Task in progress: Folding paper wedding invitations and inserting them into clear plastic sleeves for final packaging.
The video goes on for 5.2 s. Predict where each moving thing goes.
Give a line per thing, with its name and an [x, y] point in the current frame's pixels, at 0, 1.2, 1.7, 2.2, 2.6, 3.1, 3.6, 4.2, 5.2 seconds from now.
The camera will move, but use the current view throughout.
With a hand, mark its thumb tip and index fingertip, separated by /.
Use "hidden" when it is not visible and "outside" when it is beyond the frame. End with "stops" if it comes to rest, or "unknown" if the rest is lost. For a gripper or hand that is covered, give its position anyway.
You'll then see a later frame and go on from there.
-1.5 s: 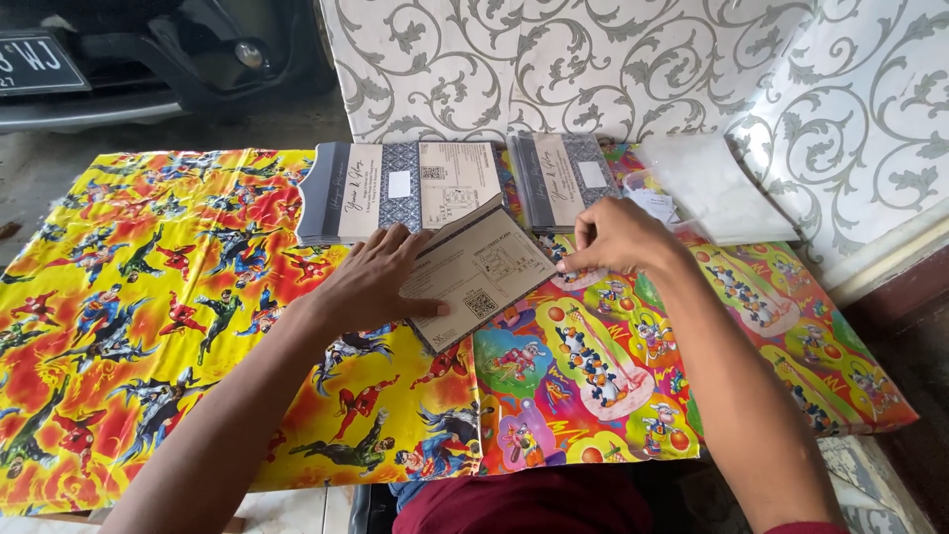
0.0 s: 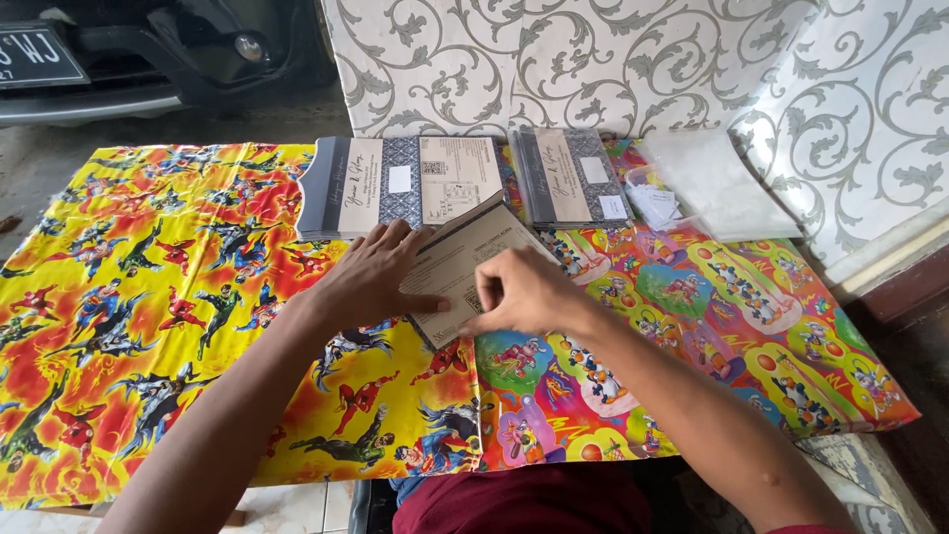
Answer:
folded gray and beige wedding invitation: [469, 270] [469, 270] [470, 270] [470, 269] [470, 269] [471, 271] [472, 269] [482, 320] [554, 322]
left hand: [450, 311]/[434, 234] [448, 310]/[433, 235] [448, 310]/[434, 237] [447, 309]/[435, 235] [448, 310]/[435, 235] [447, 308]/[435, 235] [450, 308]/[434, 236] [449, 351]/[451, 282] [461, 322]/[471, 308]
right hand: [459, 330]/[492, 315] [564, 261]/[576, 257] [461, 318]/[512, 306] [436, 346]/[491, 323] [434, 355]/[495, 327] [497, 318]/[532, 297] [558, 267]/[585, 256] [489, 244]/[487, 251] [534, 279]/[537, 278]

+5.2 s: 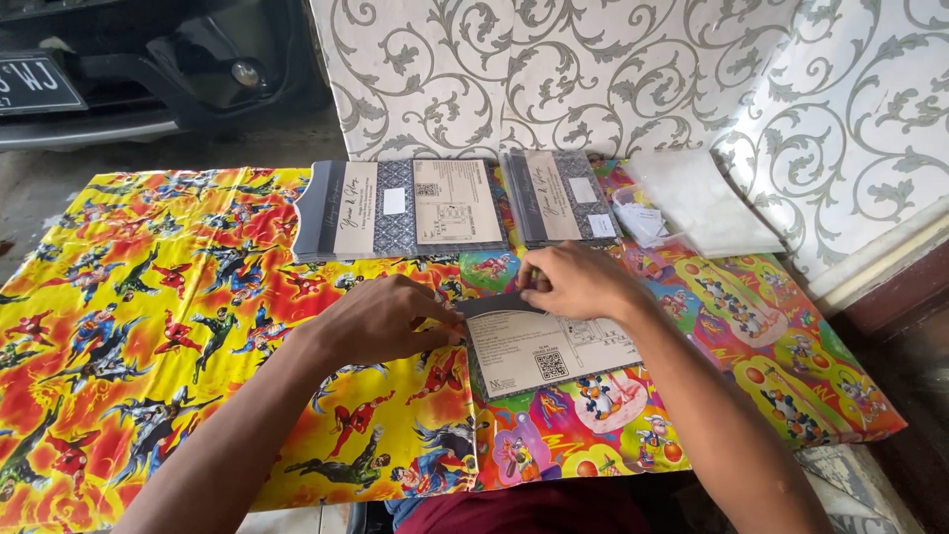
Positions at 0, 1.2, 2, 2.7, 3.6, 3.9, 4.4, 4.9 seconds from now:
folded gray and beige wedding invitation: [547, 338] [546, 337] [540, 332] [543, 330] [541, 333] [533, 333] [535, 332] [533, 321]
right hand: [527, 296]/[530, 295] [456, 301]/[495, 293] [442, 296]/[483, 290] [442, 291]/[484, 287] [580, 281]/[592, 263] [555, 280]/[577, 268] [458, 287]/[500, 287] [434, 292]/[474, 291]

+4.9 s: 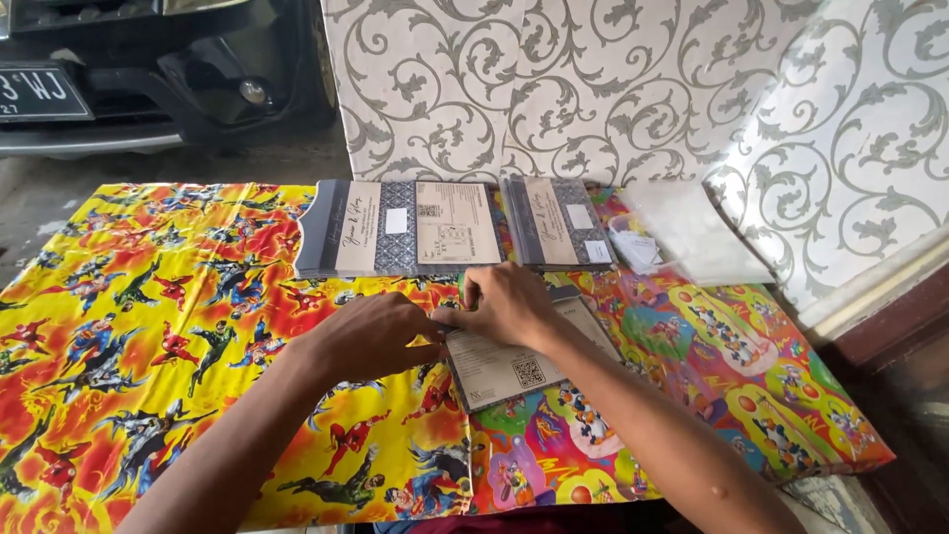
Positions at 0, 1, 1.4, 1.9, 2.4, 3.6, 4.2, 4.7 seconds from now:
folded gray and beige wedding invitation: [529, 346] [528, 361] [528, 360] [521, 349] [502, 295] [496, 314] stops
left hand: [449, 356]/[444, 346] [442, 352]/[441, 346] [447, 346]/[444, 340] [444, 332]/[445, 313] [423, 278]/[422, 265] [455, 365]/[452, 336] [444, 349]/[448, 320] [443, 350]/[449, 319]
right hand: [433, 314]/[472, 313] [545, 316]/[568, 296] [585, 314]/[589, 297] [550, 328]/[556, 306] [547, 268]/[552, 254] [478, 351]/[508, 340] [440, 365]/[485, 352] [437, 363]/[482, 352]

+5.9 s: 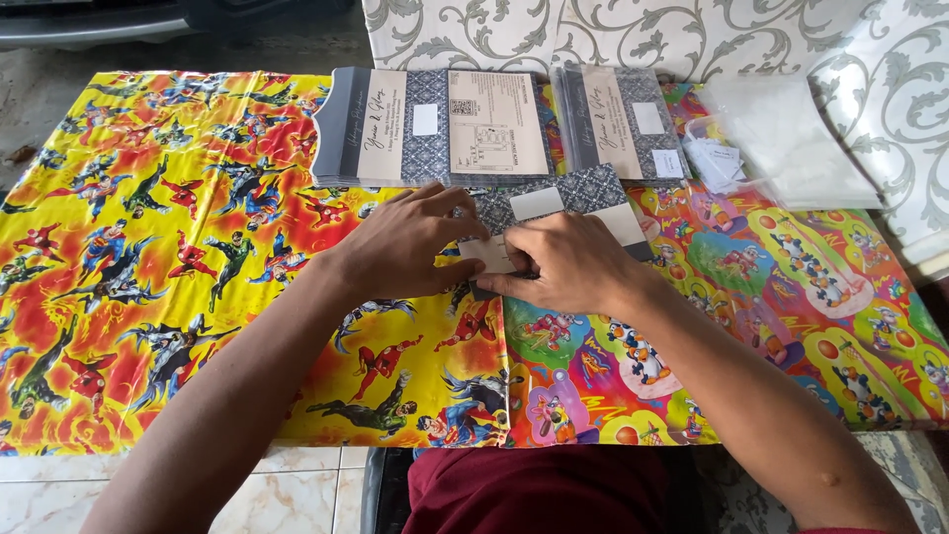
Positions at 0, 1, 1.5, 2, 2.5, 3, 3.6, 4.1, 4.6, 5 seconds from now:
right hand: [477, 282]/[526, 272] [467, 291]/[524, 271] [458, 295]/[519, 268] [460, 294]/[520, 270] [467, 296]/[526, 275] [471, 297]/[527, 275] [597, 268]/[622, 247] [632, 258]/[650, 235] stops

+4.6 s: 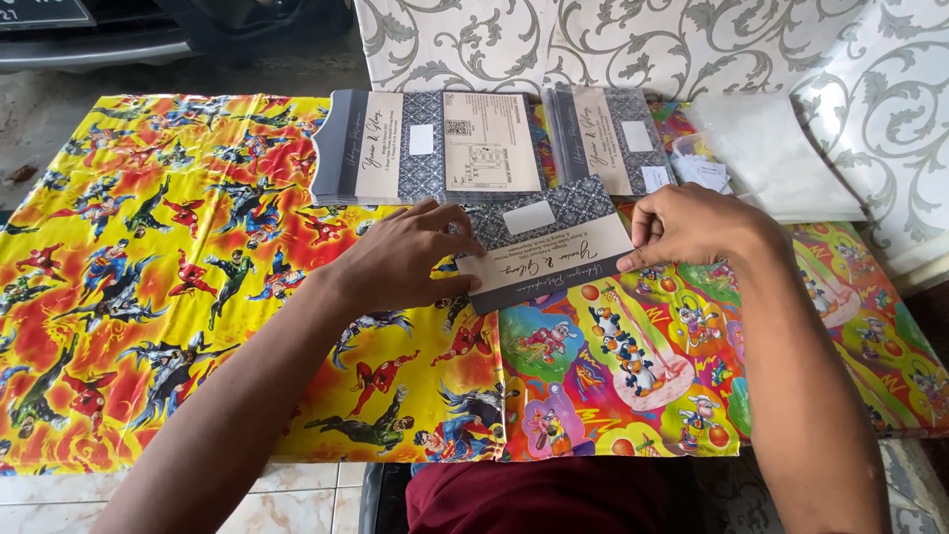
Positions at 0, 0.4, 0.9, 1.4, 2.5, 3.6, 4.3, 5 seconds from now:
folded gray and beige wedding invitation: [540, 245] [540, 245] [540, 245] [540, 245] [556, 263] stops
right hand: [623, 273]/[640, 250] [625, 273]/[641, 251] [647, 268]/[661, 250] [645, 268]/[661, 249] [474, 228]/[520, 239] [478, 225]/[520, 236] [479, 227]/[518, 239] [469, 219]/[525, 237]

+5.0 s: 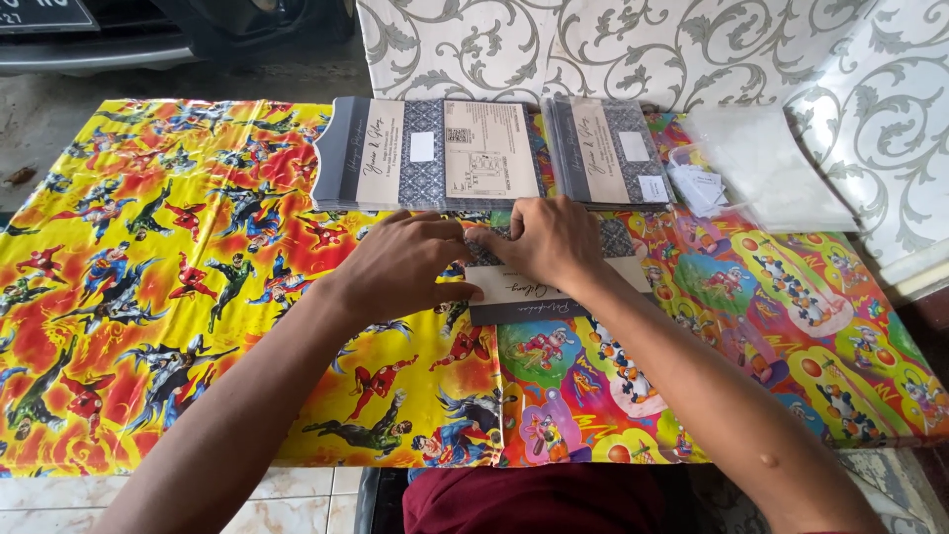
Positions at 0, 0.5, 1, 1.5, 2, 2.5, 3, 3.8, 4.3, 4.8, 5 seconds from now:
right hand: [468, 225]/[523, 243] [449, 218]/[523, 234] [457, 212]/[522, 232] [453, 210]/[511, 236] [478, 214]/[532, 232] [483, 216]/[536, 234] [556, 218]/[604, 229] [618, 213]/[661, 235] [483, 238]/[538, 249] [466, 223]/[504, 247] [484, 215]/[525, 235]

